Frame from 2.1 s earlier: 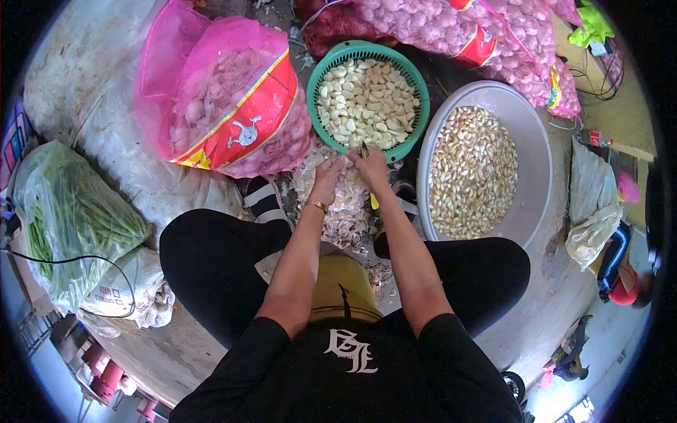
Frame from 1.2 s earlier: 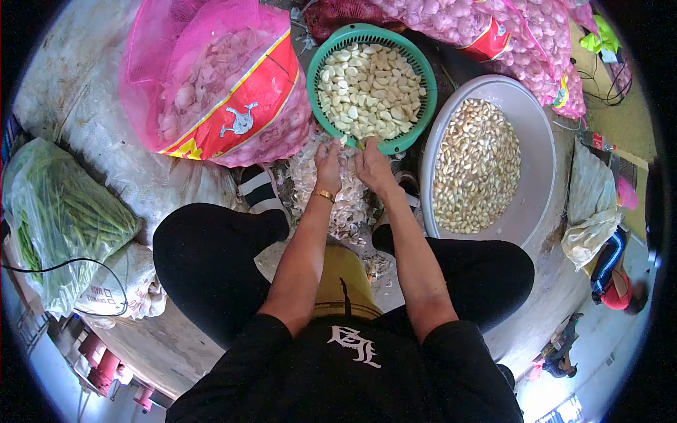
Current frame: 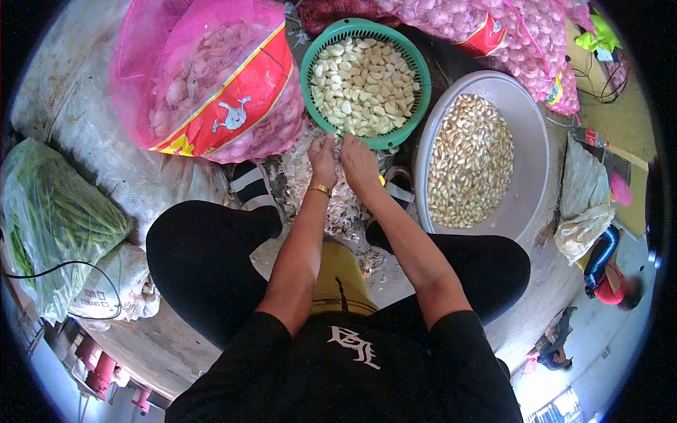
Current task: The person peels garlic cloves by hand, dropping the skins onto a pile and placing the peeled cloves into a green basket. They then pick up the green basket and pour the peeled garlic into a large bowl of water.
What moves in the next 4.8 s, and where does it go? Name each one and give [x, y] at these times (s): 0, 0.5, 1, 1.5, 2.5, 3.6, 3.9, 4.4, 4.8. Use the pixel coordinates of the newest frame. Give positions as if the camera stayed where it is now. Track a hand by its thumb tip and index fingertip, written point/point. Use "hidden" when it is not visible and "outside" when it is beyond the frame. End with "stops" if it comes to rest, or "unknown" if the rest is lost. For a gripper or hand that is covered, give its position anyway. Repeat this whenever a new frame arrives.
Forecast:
yellow utility knife: [379, 178] [376, 158] [373, 138] [373, 139] [383, 143] [359, 125] [357, 123] [352, 163] [355, 161]
left hand: [329, 131]/[331, 138] [330, 132]/[330, 136] [327, 146]/[328, 150] [327, 131]/[327, 137] [318, 142]/[312, 145] [327, 112]/[325, 108] [333, 119]/[327, 112] [325, 167]/[320, 164] [339, 148]/[330, 149]
right hand: [347, 150]/[350, 145] [345, 148]/[350, 144] [365, 136]/[374, 132] [363, 140]/[373, 127] [368, 133]/[382, 131] [348, 121]/[360, 118] [343, 121]/[353, 118] [341, 160]/[348, 157] [347, 154]/[352, 156]

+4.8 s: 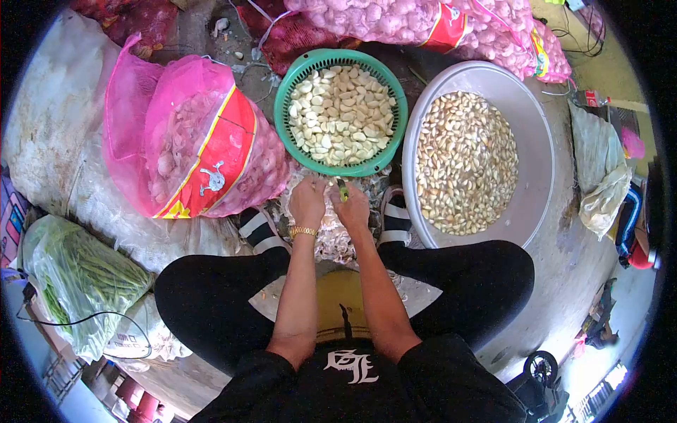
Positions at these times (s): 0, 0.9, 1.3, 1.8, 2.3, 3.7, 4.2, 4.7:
yellow utility knife: [344, 192] [352, 208] [347, 219] [366, 194] [347, 206] hidden outside [357, 267]
green plastic basket of peeled garlic: [341, 112] [340, 114] [340, 113] [339, 117] [340, 122] [337, 130] stops
left hand: [324, 184]/[318, 186] [308, 165]/[307, 174] [307, 195]/[304, 197] [314, 214]/[309, 215] [312, 203]/[314, 213] [328, 201]/[327, 201] [324, 198]/[326, 196] [288, 271]/[289, 256]
right hand: [333, 187]/[341, 188] [354, 171]/[353, 178] [333, 197]/[348, 195] [365, 159]/[373, 167] [343, 170]/[345, 183] outside/[515, 422] outside [317, 275]/[326, 252]

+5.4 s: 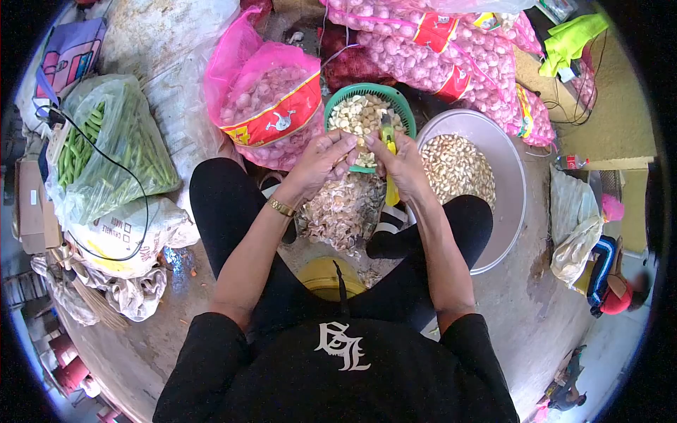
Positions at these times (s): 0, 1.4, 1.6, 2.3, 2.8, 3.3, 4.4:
yellow utility knife: [389, 159] [381, 180] [380, 178] [354, 172] [368, 175] [375, 167] [373, 169]
garlic clove: [359, 141] [339, 148] [321, 133] [319, 131] [319, 131] [346, 131] hidden
left hand: [352, 138]/[355, 148] [331, 146]/[343, 145] [314, 129]/[329, 131] [308, 121]/[326, 131] [308, 119]/[327, 129] [342, 141]/[349, 132] [304, 123]/[317, 122]
right hand: [369, 138]/[369, 144] [358, 153]/[359, 157] [352, 165]/[357, 167] [344, 177]/[346, 170] [336, 157]/[342, 145] [352, 137]/[350, 125] [345, 159]/[347, 149]

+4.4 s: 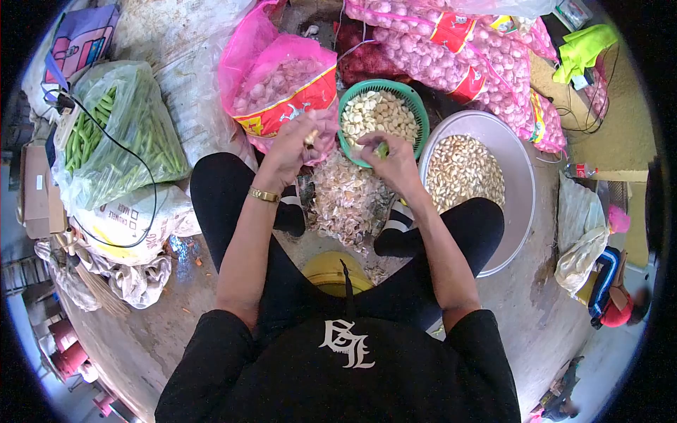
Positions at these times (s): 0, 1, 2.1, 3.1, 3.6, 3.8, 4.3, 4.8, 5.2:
yellow utility knife: [388, 165] [387, 160] [393, 166] [390, 136] [399, 133] [396, 136] [410, 159] [400, 144] [395, 156]
garlic clove: [311, 137] [349, 127] [350, 124] [377, 129] [386, 123] [380, 128] [370, 137] [375, 144] [366, 136]
left hand: [321, 115]/[334, 115] [347, 123]/[354, 118] [341, 114]/[347, 118] [371, 120]/[374, 124] [376, 125]/[384, 119] [377, 132]/[383, 124] [361, 136]/[369, 131] [378, 148]/[383, 142] [368, 143]/[368, 131]
right hand: [360, 154]/[362, 144] [355, 140]/[357, 137] [375, 135]/[373, 134] [377, 139]/[391, 141] [388, 133]/[395, 136] [386, 138]/[395, 136] [374, 155]/[393, 148] [388, 146]/[399, 144] [379, 162]/[389, 160]

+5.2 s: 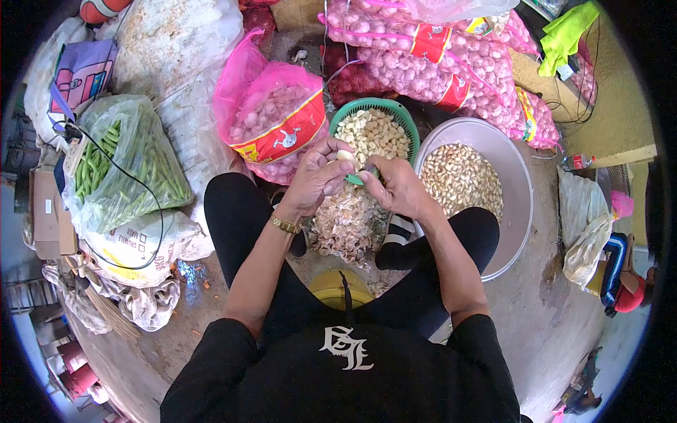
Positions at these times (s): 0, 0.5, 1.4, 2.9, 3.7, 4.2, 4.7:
yellow utility knife: [374, 171] [386, 197] [391, 179] [373, 172] [380, 184] [388, 192] hidden
garlic clove: [346, 155] [326, 147] [353, 161] [335, 173] [347, 141] [352, 147] [344, 144]
left hand: [348, 161]/[348, 150] [332, 157]/[331, 137] [356, 171]/[360, 149] [345, 172]/[338, 133] [339, 151]/[339, 135] [346, 152]/[345, 138] [340, 147]/[339, 131]
right hand: [360, 178]/[370, 176] [352, 203]/[362, 191] [358, 160]/[357, 161] [342, 172]/[344, 169] [367, 141]/[358, 157] [364, 141]/[360, 162] [352, 156]/[359, 163]

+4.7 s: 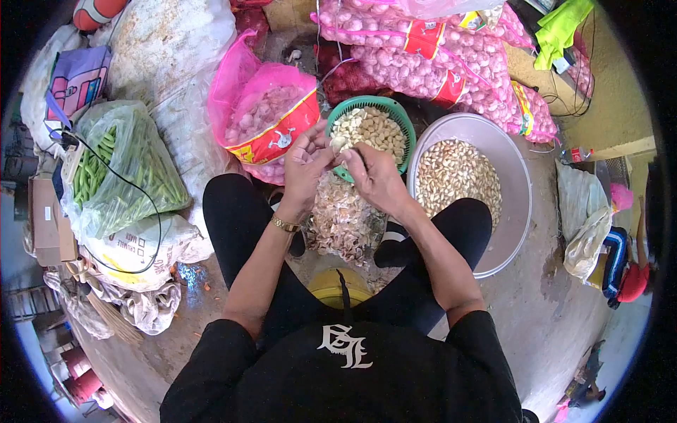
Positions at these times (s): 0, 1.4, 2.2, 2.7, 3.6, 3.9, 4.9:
yellow utility knife: hidden [382, 176] [366, 160] [380, 160] [364, 182] [368, 178] [368, 160]
garlic clove: [337, 143] [331, 144] [339, 152] [345, 157] [319, 136] [315, 141] [332, 149]
left hand: [334, 146]/[332, 130] [321, 143]/[328, 133] [326, 156]/[334, 147] [335, 156]/[343, 150] [312, 141]/[320, 130] [303, 143]/[318, 135] [333, 148]/[349, 147]
right hand: [344, 155]/[352, 161] [339, 177]/[349, 167] [343, 162]/[347, 144] [351, 156]/[352, 151] [348, 186]/[350, 178] [344, 190]/[345, 177] [343, 151]/[341, 150]

